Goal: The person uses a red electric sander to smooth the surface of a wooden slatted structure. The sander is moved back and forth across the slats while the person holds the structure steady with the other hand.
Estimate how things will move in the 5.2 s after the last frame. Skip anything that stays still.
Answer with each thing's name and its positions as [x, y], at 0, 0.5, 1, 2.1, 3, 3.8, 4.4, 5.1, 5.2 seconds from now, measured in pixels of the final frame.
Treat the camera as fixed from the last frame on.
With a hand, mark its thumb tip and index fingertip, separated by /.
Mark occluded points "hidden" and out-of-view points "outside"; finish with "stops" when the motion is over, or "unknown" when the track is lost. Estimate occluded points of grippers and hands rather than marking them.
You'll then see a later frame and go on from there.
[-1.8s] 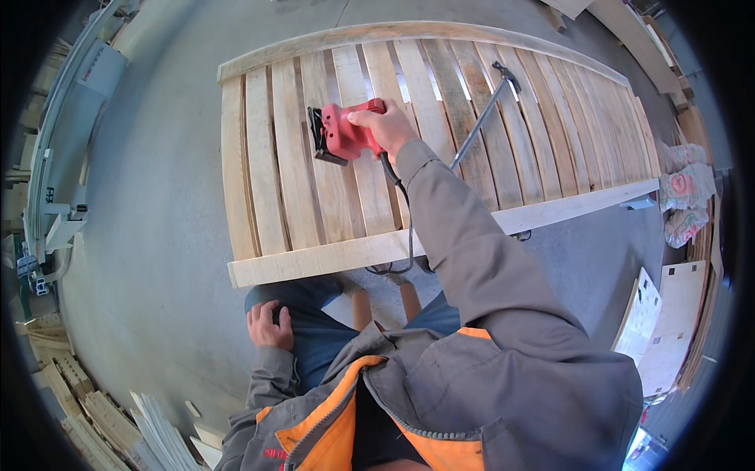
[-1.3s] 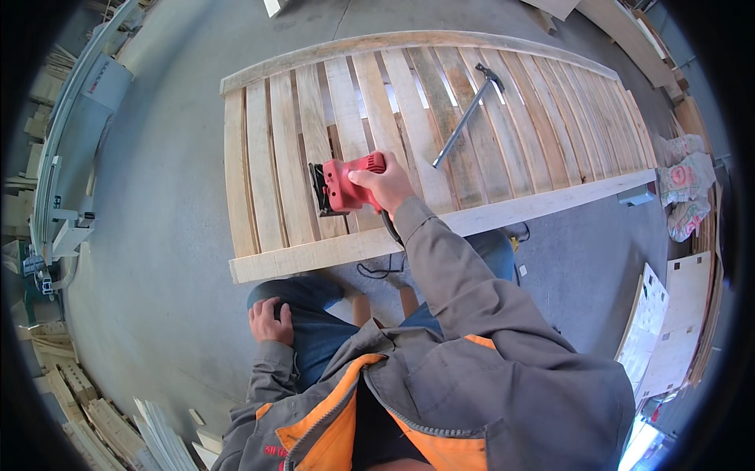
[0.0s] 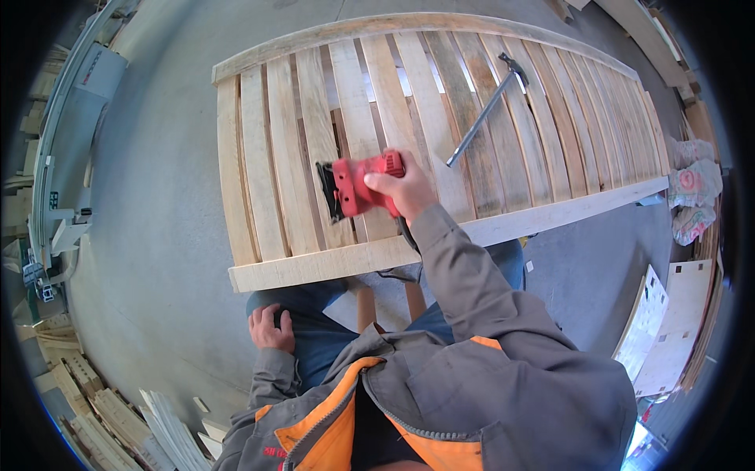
red electric sander: [359, 185] [344, 124] [348, 137] [338, 99] [354, 183] [332, 80] [329, 52] [351, 151] [353, 168]
right hand: [369, 177]/[381, 158] [353, 109]/[369, 100] [358, 124]/[369, 115] [347, 86]/[362, 79] [366, 173]/[378, 156] [341, 63]/[355, 59] [334, 34]/[345, 33] [360, 138]/[372, 124] [363, 157]/[374, 142]

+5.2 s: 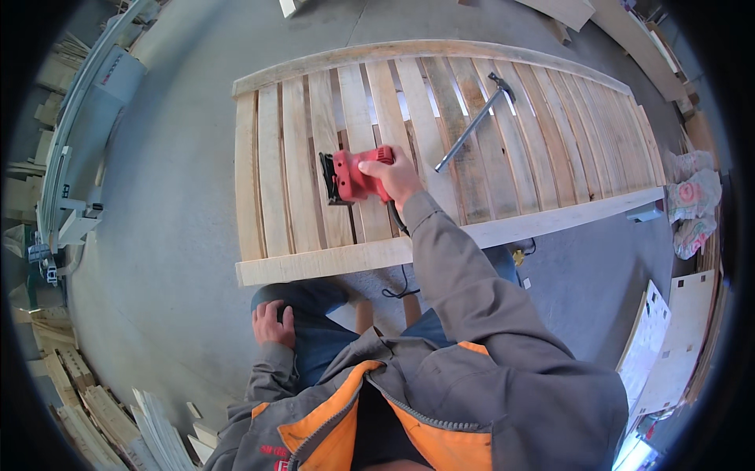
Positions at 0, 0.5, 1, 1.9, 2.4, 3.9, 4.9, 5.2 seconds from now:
red electric sander: [355, 175] [455, 168] [521, 214] [529, 207] [522, 200] [528, 210] stops
left hand: [288, 310]/[281, 304] [290, 291]/[281, 282] [340, 177]/[337, 158] [334, 156]/[332, 153] [330, 141]/[332, 137] [338, 126]/[334, 130] [336, 170]/[334, 169] [343, 173]/[341, 173]
right hand: [363, 165]/[375, 154] [474, 164]/[482, 147] [541, 220]/[545, 202] [547, 213]/[553, 199] [540, 205]/[547, 189] [542, 214]/[554, 200] stops

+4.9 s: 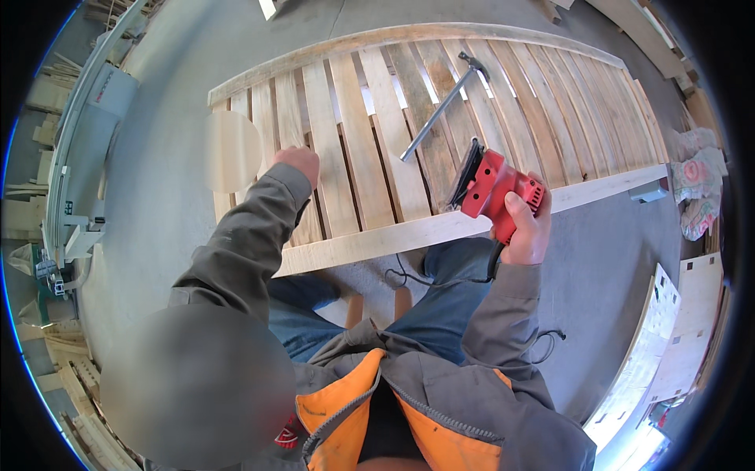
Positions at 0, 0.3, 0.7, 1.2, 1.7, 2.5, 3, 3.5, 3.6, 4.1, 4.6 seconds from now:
red electric sander: [495, 190] [497, 192] [497, 191] [494, 188] [490, 188] [493, 185] [480, 184] [482, 187] [483, 187] [436, 172] [348, 170]
left hand: [307, 170]/[306, 169] [315, 172]/[313, 172] [309, 171]/[306, 173] [305, 154]/[300, 156] [310, 179]/[307, 180] [310, 138]/[301, 135] [314, 175]/[311, 174] [311, 174]/[309, 175] [313, 177]/[308, 179] [265, 194]/[262, 186] [264, 322]/[257, 317]
right hand: [511, 194]/[530, 174] [513, 198]/[532, 178] [513, 196]/[531, 178] [508, 192]/[527, 175] [505, 191]/[526, 172] [507, 190]/[528, 172] [495, 189]/[517, 169] [496, 193]/[518, 172] [496, 193]/[518, 173] [460, 168]/[458, 153] [356, 156]/[360, 150]

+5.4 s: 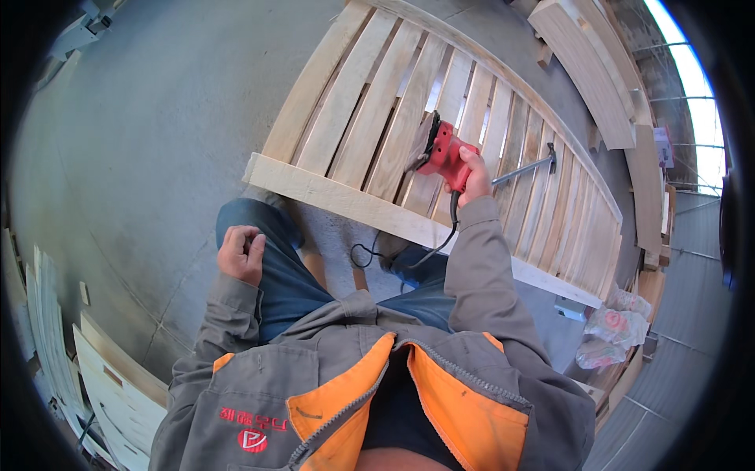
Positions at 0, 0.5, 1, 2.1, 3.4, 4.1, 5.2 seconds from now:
red electric sander: [442, 152] [445, 154] [442, 160] [451, 135] [440, 150] [438, 120] [466, 168]
right hand: [466, 147]/[454, 145] [468, 146]/[457, 147] [467, 152]/[460, 155] [472, 123]/[461, 127] [460, 136]/[451, 141] [458, 104]/[444, 108] [489, 168]/[479, 161]

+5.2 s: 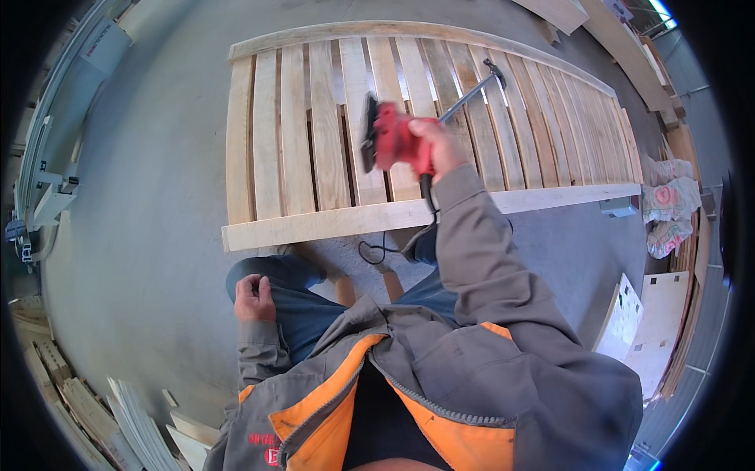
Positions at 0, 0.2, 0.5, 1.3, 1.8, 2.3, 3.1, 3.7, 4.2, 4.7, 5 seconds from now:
red electric sander: [395, 138] [457, 119] [445, 145] [485, 134] [437, 114] [426, 156] [489, 184] [475, 175] [476, 166] [403, 156] [383, 153]
left hand: [264, 279]/[258, 278] [267, 276]/[261, 275] [321, 274]/[314, 267] [326, 318]/[315, 310] [299, 358]/[295, 357] [285, 344]/[284, 342] [299, 311]/[296, 308] [313, 319]/[306, 311] [309, 312]/[302, 306] [305, 319]/[297, 314] [302, 305]/[296, 302]
right hand: [414, 124]/[406, 123] [483, 118]/[467, 112] [473, 148]/[463, 140] [513, 140]/[495, 133] [470, 109]/[446, 106] [469, 162]/[455, 148] [514, 198]/[509, 186] [504, 189]/[497, 178] [495, 176]/[517, 156] [412, 158]/[419, 112] [392, 158]/[380, 120]

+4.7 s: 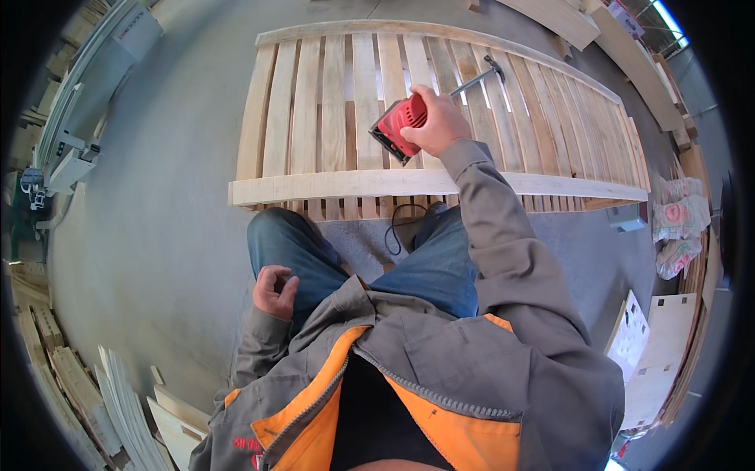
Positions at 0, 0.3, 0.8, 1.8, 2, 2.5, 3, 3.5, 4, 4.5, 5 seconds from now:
red electric sander: [400, 127] [383, 127] [368, 138] [371, 119] [376, 128] [374, 63] [391, 62] [391, 113] [393, 109] [391, 73] [393, 87]
left hand: [294, 282]/[287, 275] [293, 268]/[288, 264] [294, 259]/[291, 258] [298, 251]/[294, 252] [298, 250]/[295, 251] [295, 254]/[293, 254] [293, 248]/[291, 249] [294, 249]/[292, 248] [299, 250]/[295, 248] [349, 158]/[347, 137] [388, 72]/[388, 68]
right hand: [407, 129]/[416, 90] [391, 132]/[382, 99] [375, 153]/[358, 122] [373, 122]/[378, 93] [378, 130]/[387, 103] [369, 52]/[390, 36] [385, 51]/[407, 38] [384, 105]/[411, 88] [388, 99]/[415, 87] [384, 74]/[409, 59] [378, 89]/[399, 65]

